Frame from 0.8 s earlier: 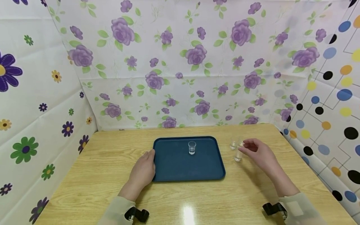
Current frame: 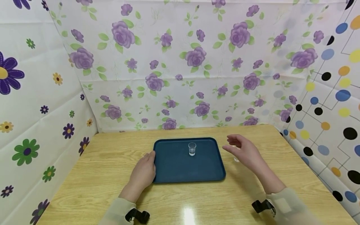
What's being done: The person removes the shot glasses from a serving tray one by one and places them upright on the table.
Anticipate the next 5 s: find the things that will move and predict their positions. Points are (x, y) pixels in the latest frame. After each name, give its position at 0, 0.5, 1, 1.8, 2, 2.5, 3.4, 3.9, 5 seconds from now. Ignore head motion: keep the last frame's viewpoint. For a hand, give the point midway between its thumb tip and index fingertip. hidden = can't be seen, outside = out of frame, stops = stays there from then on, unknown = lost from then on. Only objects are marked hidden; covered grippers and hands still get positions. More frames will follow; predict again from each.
clear shot glass: (192, 149) (192, 149) (192, 149) (192, 149) (192, 149) (192, 149) (192, 150) (194, 151) (220, 151)
right hand: (222, 140) (208, 141) (199, 142) (193, 142) (191, 143) (188, 144) (187, 147) (190, 148) (215, 146)

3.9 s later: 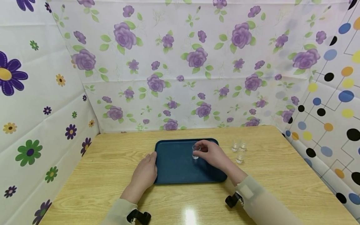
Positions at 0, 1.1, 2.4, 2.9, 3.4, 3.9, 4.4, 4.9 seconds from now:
clear shot glass: (196, 152) (221, 152) (255, 151) (254, 156) (251, 155) (248, 155) (247, 156) hidden
right hand: (191, 149) (216, 147) (248, 145) (248, 150) (245, 151) (242, 151) (241, 146) (226, 143)

